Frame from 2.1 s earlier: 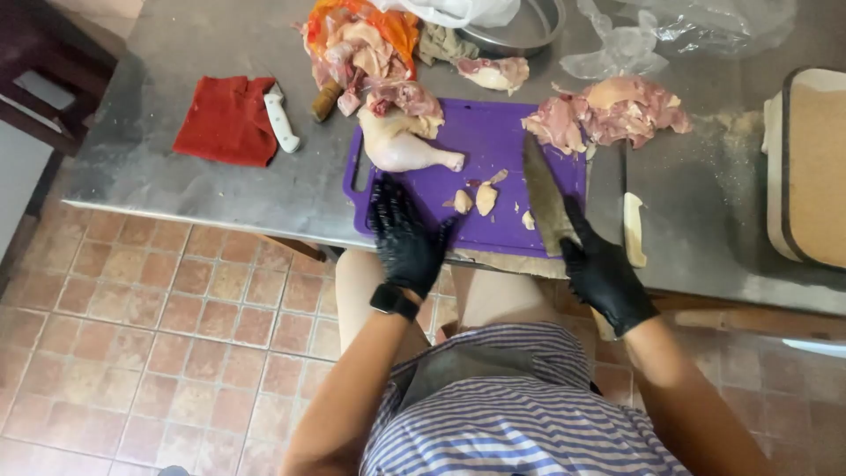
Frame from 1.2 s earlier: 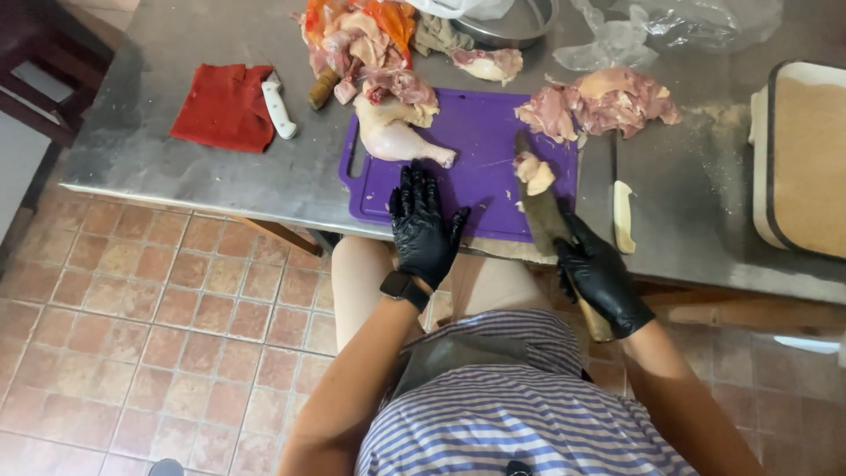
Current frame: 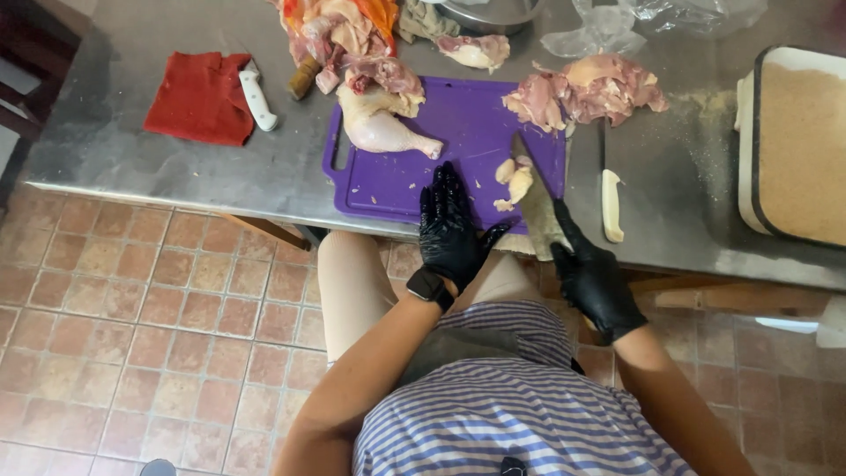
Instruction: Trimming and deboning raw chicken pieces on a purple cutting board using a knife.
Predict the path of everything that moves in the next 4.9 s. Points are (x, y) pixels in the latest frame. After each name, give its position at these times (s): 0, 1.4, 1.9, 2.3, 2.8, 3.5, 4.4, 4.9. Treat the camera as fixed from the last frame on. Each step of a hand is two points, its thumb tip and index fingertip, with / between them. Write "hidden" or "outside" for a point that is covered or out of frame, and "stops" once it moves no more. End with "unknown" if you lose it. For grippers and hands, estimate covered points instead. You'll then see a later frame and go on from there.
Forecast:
large wooden-handled knife: (546, 227) (383, 60) (410, 51) (563, 160) (547, 210) (431, 254) (389, 28) (433, 71)
small chicken fat scraps: (514, 180) (320, 11) hidden hidden hidden hidden hidden hidden
left hand: (508, 227)/(456, 174) (338, 40)/outside (351, 36)/(345, 5) (392, 97)/(396, 62) (389, 202)/(345, 174) (405, 217)/(358, 178) (350, 171)/(300, 129) (354, 165)/(307, 130)
right hand: (550, 249)/(557, 215) (373, 49)/(372, 33) (400, 35)/(396, 29) (584, 177)/(572, 124) (560, 225)/(547, 179) (445, 274)/(432, 241) (404, 48)/(388, 23) (463, 109)/(434, 77)

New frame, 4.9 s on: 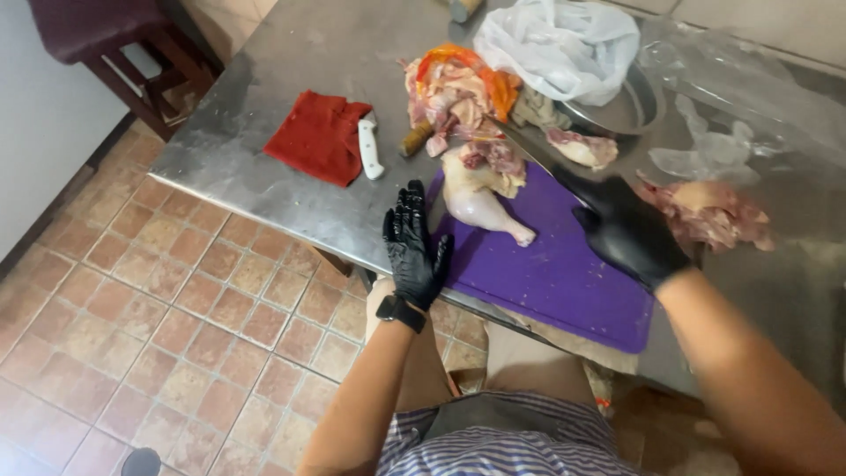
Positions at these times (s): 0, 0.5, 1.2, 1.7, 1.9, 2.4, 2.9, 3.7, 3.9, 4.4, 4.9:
large wooden-handled knife: (553, 167) (743, 302) (770, 331) stops
white-handled boning knife: (723, 323) (723, 323) (723, 323) (723, 323) (723, 323) (723, 323) (723, 323) (698, 315) (714, 314) (583, 298) (538, 257)
raw chicken leg quarter: (476, 201) (476, 201) (472, 186) (568, 214) (560, 254) (576, 256) (566, 278) (569, 256) (589, 276) (570, 261) (570, 251)
bony raw chicken piece: (493, 159) (492, 156) (467, 128) stops
left hand: (452, 235)/(417, 192) (469, 160)/(473, 127) (491, 234)/(500, 202) (594, 142)/(581, 157) (613, 225)/(618, 193) (682, 280)/(685, 234) (623, 259)/(624, 236) (557, 247)/(549, 197) (564, 263)/(570, 214) (515, 271)/(519, 258) (527, 260)/(522, 254)
right hand: (577, 210)/(558, 176) (738, 365)/(758, 319) (659, 337)/(707, 304) (687, 341)/(722, 314) (700, 343)/(721, 317) (591, 327)/(667, 283) (551, 359)/(602, 337) (693, 343)/(708, 325) (701, 328)/(714, 310) (594, 309)/(576, 282) (565, 269)/(539, 246)

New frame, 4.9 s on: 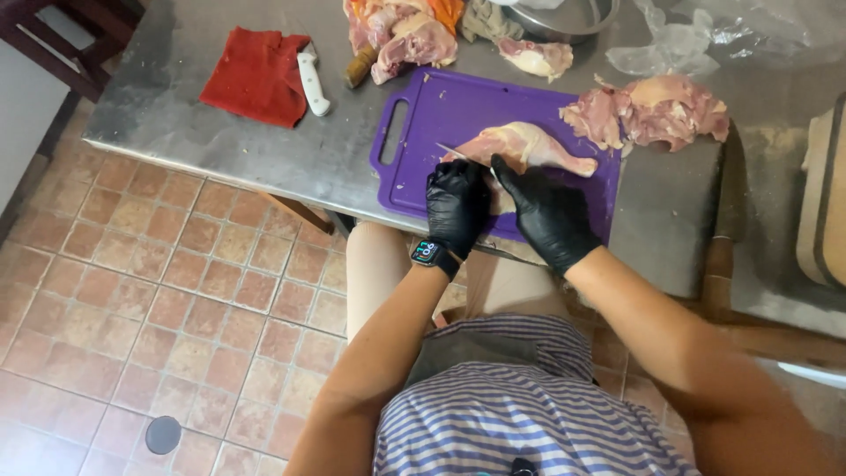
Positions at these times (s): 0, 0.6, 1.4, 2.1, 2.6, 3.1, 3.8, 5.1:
white-handled boning knife: (492, 171) (510, 164) (506, 139) (546, 146) (518, 138) (522, 149) (543, 170) (524, 160)
raw chicken leg quarter: (513, 151) (508, 155) (486, 157) (497, 154) (499, 137) (494, 142) (495, 148) (485, 154)
left hand: (487, 180)/(481, 175) (480, 180)/(476, 176) (475, 174)/(470, 169) (457, 141)/(453, 138) (493, 153)/(489, 138) (498, 169)/(495, 148) (496, 170)/(491, 147) (509, 202)/(509, 161)
right hand: (523, 182)/(494, 161) (557, 177)/(514, 153) (537, 146)/(504, 133) (557, 153)/(547, 131) (546, 151)/(527, 132) (548, 159)/(522, 141) (569, 188)/(542, 154) (572, 182)/(536, 159)

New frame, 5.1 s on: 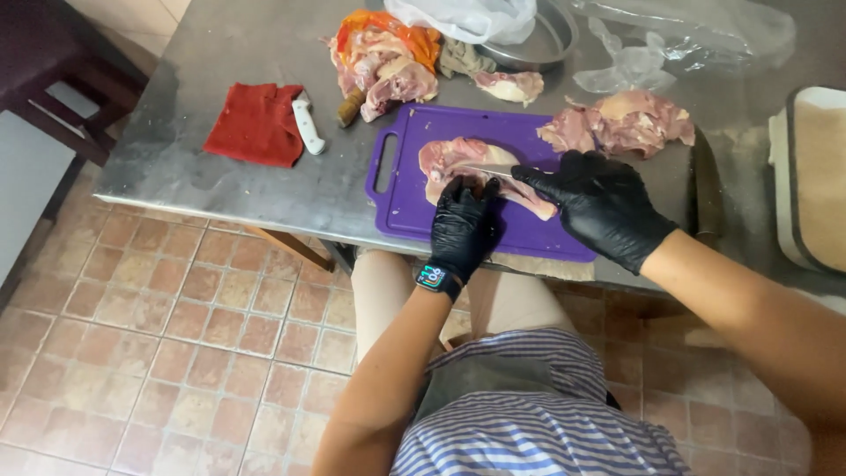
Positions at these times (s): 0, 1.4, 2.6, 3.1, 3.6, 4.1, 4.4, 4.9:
white-handled boning knife: (513, 173) (550, 190) (568, 199) (564, 198) (568, 202) (569, 219) (587, 234) (637, 245)
raw chicken leg quarter: (476, 167) (483, 169) (486, 164) (487, 167) (484, 166) (487, 169) (490, 171) (493, 177)
left hand: (503, 216)/(499, 178) (499, 211)/(494, 193) (515, 194)/(509, 175) (511, 194)/(507, 178) (511, 200)/(508, 188) (506, 202)/(503, 192) (506, 210)/(497, 203) (514, 179)/(517, 169)
right hand: (558, 188)/(523, 170) (583, 199)/(546, 179) (603, 216)/(567, 175) (600, 207)/(570, 182) (598, 220)/(567, 191) (608, 251)/(600, 235) (638, 269)/(605, 232) (646, 268)/(653, 261)

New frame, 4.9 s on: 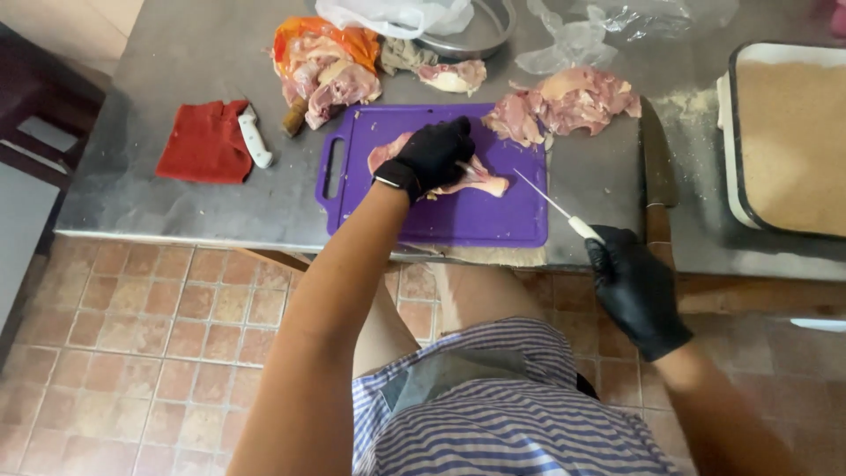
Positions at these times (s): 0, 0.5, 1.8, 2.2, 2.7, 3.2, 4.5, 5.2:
white-handled boning knife: (575, 223) (533, 207) (493, 169) (495, 167) (508, 179) (474, 142) (459, 203) (459, 186)
raw chicken leg quarter: (443, 169) (462, 196) (470, 209) (474, 210) (458, 196) (449, 186) (424, 181) (422, 173)
left hand: (463, 169)/(466, 159) (475, 167)/(475, 152) (472, 178)/(465, 164) (474, 179)/(456, 145) (450, 165)/(428, 140) (452, 106)/(429, 84) (380, 141)/(360, 135) (443, 232)/(443, 201)
right hand: (584, 245)/(592, 238) (541, 230)/(549, 205) (500, 185)/(505, 168) (499, 180)/(511, 180) (513, 198)/(520, 192) (490, 146)/(485, 140) (482, 214)/(464, 197) (477, 188)/(452, 188)

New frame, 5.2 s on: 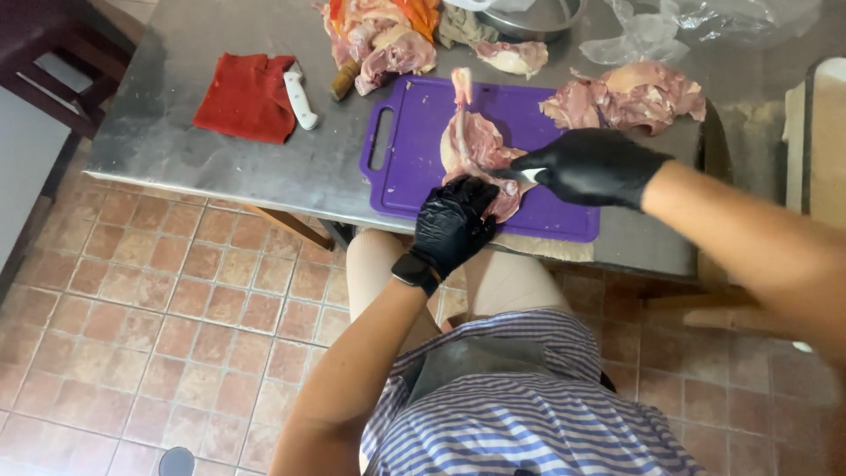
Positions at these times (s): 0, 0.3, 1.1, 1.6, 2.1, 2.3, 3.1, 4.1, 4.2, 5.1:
white-handled boning knife: (526, 175) (551, 183) (601, 204) (542, 183) (544, 187) (578, 194) (595, 204) (549, 149) (590, 141) (499, 189)
raw chicken leg quarter: (480, 156) (489, 153) (495, 150) (495, 148) (496, 145) (500, 148) (503, 151) (495, 156) (499, 157) (489, 165)
left hand: (493, 220)/(497, 189) (490, 215)/(493, 185) (526, 225)/(516, 177) (535, 237)/(518, 179) (532, 229)/(516, 183) (534, 224)/(518, 183) (515, 155)/(502, 142) (509, 160)/(494, 149) (501, 174)/(496, 153) (485, 159)/(486, 151)
right hand: (547, 178)/(517, 175) (567, 185)/(538, 172) (612, 213)/(587, 180) (578, 194)/(538, 177) (569, 198)/(530, 181) (607, 208)/(564, 184) (592, 229)/(608, 207) (550, 166)/(562, 147) (595, 157)/(612, 171) (515, 211)/(502, 179)

